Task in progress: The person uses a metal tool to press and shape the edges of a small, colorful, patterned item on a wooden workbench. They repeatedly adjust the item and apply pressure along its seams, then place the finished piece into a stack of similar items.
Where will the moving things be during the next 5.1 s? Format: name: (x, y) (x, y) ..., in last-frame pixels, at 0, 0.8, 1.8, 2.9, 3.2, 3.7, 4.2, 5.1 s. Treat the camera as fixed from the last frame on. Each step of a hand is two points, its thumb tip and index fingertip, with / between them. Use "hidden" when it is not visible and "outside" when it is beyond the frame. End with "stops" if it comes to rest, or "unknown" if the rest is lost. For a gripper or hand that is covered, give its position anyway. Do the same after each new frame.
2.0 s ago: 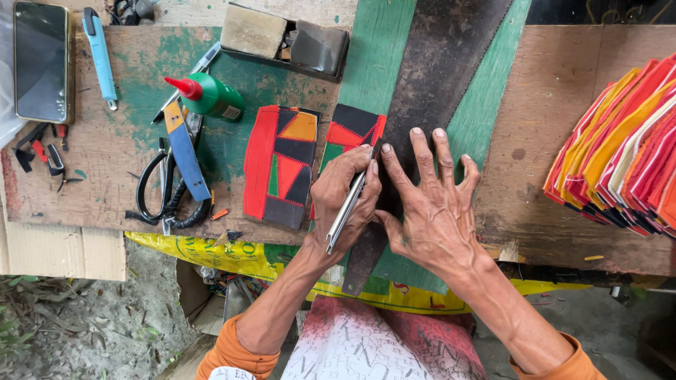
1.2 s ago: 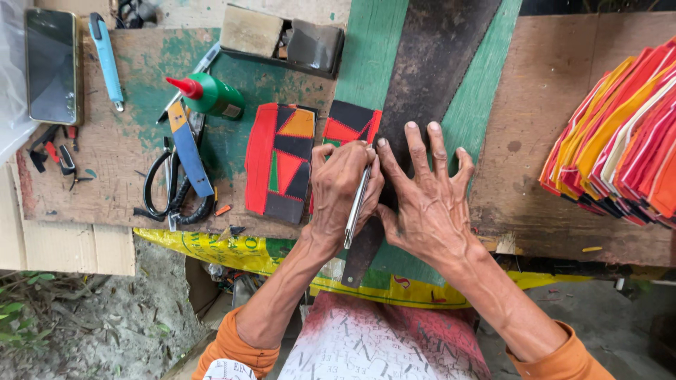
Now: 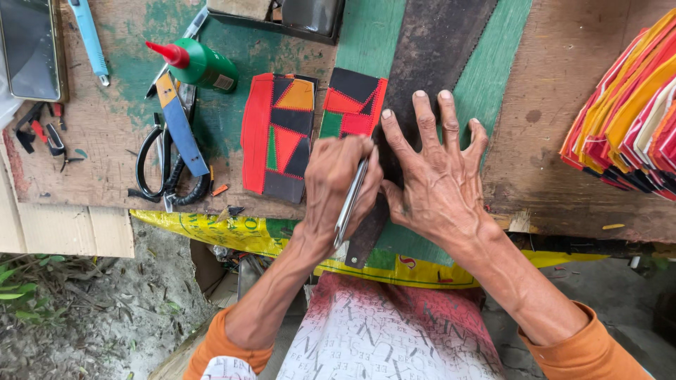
silver metal utility knife: (352, 198) (344, 252) (335, 250) (344, 244) stops
left hand: (377, 157)/(371, 152) (359, 210)/(353, 207) (358, 251)/(360, 261) (370, 244)/(373, 256) stops
right hand: (387, 186)/(388, 114) (381, 187)/(387, 115) (395, 163)/(404, 125) (397, 156)/(404, 110) (398, 154)/(404, 108) (398, 154)/(406, 108) (400, 152)/(407, 106) (394, 166)/(404, 109)

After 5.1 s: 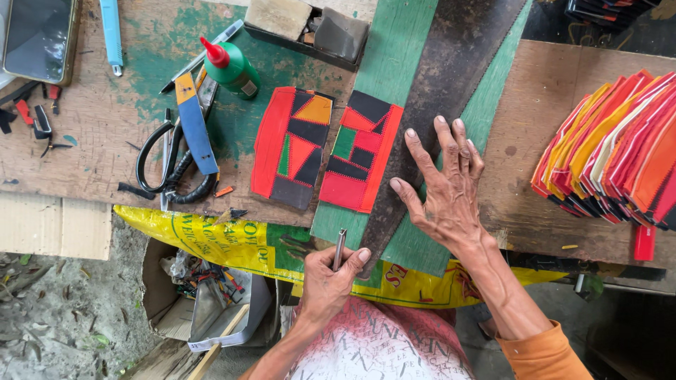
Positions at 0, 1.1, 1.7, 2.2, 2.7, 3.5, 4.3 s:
silver metal utility knife: (339, 253) (338, 252) (341, 253) (311, 259) (323, 273) (359, 174) (369, 169)
left hand: (365, 253)/(363, 267) (364, 251)/(363, 265) (362, 256)/(357, 271) (342, 247)/(336, 216) (349, 238)/(345, 229) (386, 144)/(384, 131) (399, 138)/(390, 136)
right hand: (395, 184)/(409, 136) (386, 197)/(408, 135) (386, 197)/(405, 137) (388, 201)/(407, 134) (387, 201)/(405, 138) (389, 198)/(406, 130) (391, 196)/(406, 129)

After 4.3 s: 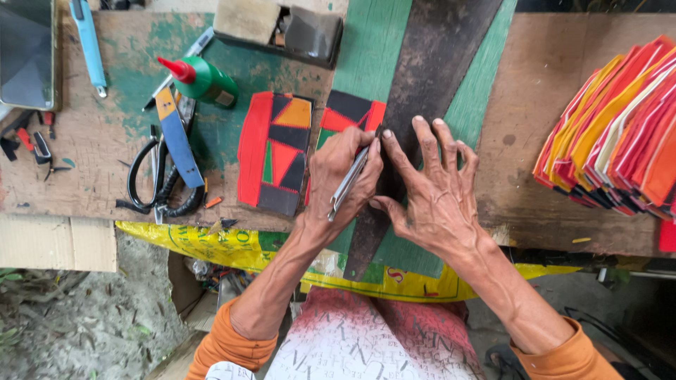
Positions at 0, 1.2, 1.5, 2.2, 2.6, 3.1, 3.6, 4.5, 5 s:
silver metal utility knife: (350, 180) (342, 269) (336, 268) (342, 186) (349, 189) (356, 188) (356, 198) (344, 268) (326, 258)
left hand: (379, 145)/(369, 144) (362, 226)/(357, 221) (359, 227)/(354, 219) (370, 150)/(366, 142) (377, 150)/(369, 146) (381, 154)/(371, 154) (381, 163)/(371, 163) (362, 225)/(358, 217) (355, 215)/(350, 203)

